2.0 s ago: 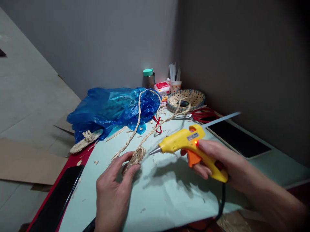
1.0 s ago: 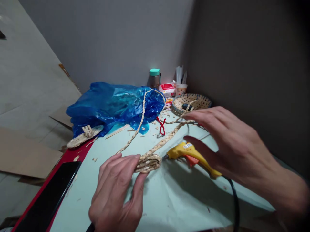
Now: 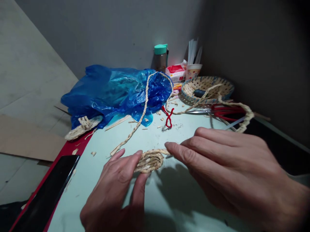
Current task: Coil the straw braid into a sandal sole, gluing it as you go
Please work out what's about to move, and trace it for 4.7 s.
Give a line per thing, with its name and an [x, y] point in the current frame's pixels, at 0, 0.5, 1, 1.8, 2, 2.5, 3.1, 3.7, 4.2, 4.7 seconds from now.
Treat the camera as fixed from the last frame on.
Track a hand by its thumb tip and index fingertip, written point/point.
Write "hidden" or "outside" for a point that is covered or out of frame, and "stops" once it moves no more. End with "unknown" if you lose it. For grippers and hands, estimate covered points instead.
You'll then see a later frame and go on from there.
coiled straw braid sole: [149, 162] [145, 160] [136, 166] [135, 164] [136, 164] [137, 163] [139, 165] [144, 159] [145, 157] [148, 166]
left hand: [136, 169]/[139, 153] [136, 167]/[135, 153] [139, 163]/[132, 154] [137, 161]/[127, 154] [138, 161]/[128, 154] [138, 161]/[131, 152] [126, 162]/[129, 154] [135, 159]/[125, 147] [145, 166]/[135, 138] [148, 172]/[150, 146]
right hand: [187, 154]/[178, 164] [175, 159]/[161, 152] [175, 165]/[151, 146] [161, 171]/[149, 159] [163, 171]/[150, 161] [166, 170]/[150, 163] [168, 163]/[147, 150] [163, 173]/[144, 149] [157, 169]/[149, 156] [165, 175]/[150, 151]

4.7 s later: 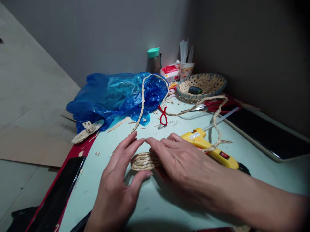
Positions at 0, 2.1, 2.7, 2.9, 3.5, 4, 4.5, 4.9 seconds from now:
coiled straw braid sole: [146, 161] [151, 159] [151, 159] [151, 159] [151, 158] [151, 175] [159, 175] [170, 171]
left hand: [146, 165]/[145, 141] [97, 158]/[92, 160] [117, 166]/[117, 178] [107, 163]/[104, 191] [111, 175]/[115, 159] [138, 183]/[140, 164] [139, 184]/[140, 168] [142, 182]/[148, 165]
right hand: [161, 167]/[146, 146] [192, 95]/[210, 117] [174, 165]/[181, 179] [178, 161]/[176, 168] [168, 161]/[165, 163] [173, 187]/[165, 183] unknown

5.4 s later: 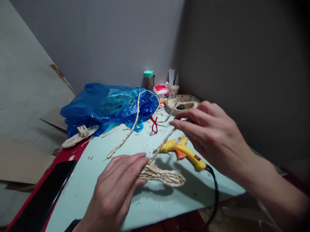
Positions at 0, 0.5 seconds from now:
coiled straw braid sole: [160, 175] [162, 183]
right hand: [181, 125]/[170, 125] [142, 120]/[145, 132]

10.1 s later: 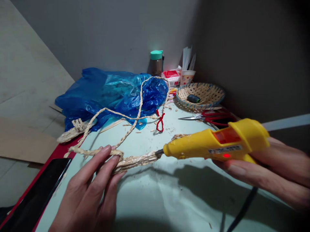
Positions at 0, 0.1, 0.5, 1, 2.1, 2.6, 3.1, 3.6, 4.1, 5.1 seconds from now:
yellow hot glue gun: [223, 144] [220, 143] [210, 127] hidden [213, 155] stops
coiled straw braid sole: [143, 159] [142, 159] [123, 157] [147, 189] [175, 225] [160, 200] [164, 194] [164, 194] [165, 194] [158, 188]
left hand: [116, 172]/[117, 154] [118, 172]/[118, 153] [103, 166]/[98, 150] [122, 179]/[130, 170] [145, 204]/[164, 193] [137, 186]/[146, 169] [139, 186]/[146, 177] [139, 190]/[145, 182] [141, 189]/[152, 169] [138, 188]/[148, 173]
right hand: [226, 168]/[212, 156] [224, 164]/[211, 156] [211, 125]/[195, 151] unknown

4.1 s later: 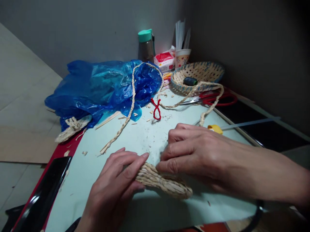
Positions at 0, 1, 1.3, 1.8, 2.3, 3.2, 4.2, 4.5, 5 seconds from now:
coiled straw braid sole: [162, 180] [156, 175] [154, 173] [143, 167] [142, 174] [143, 173] [147, 174] [147, 171] [152, 175]
left hand: [139, 178]/[148, 158] [137, 177]/[145, 162] [136, 172]/[144, 160] [138, 170]/[142, 157] [139, 175]/[144, 160] [136, 175]/[143, 162] [139, 175]/[150, 169] [135, 179]/[141, 171] [134, 180]/[143, 176]
right hand: [179, 170]/[172, 183] [163, 165]/[169, 174] [163, 166]/[162, 173] [154, 178]/[155, 167] [155, 167]/[150, 169] [156, 176]/[146, 166] [156, 172]/[151, 167] [165, 157]/[156, 133] [173, 162]/[154, 157]

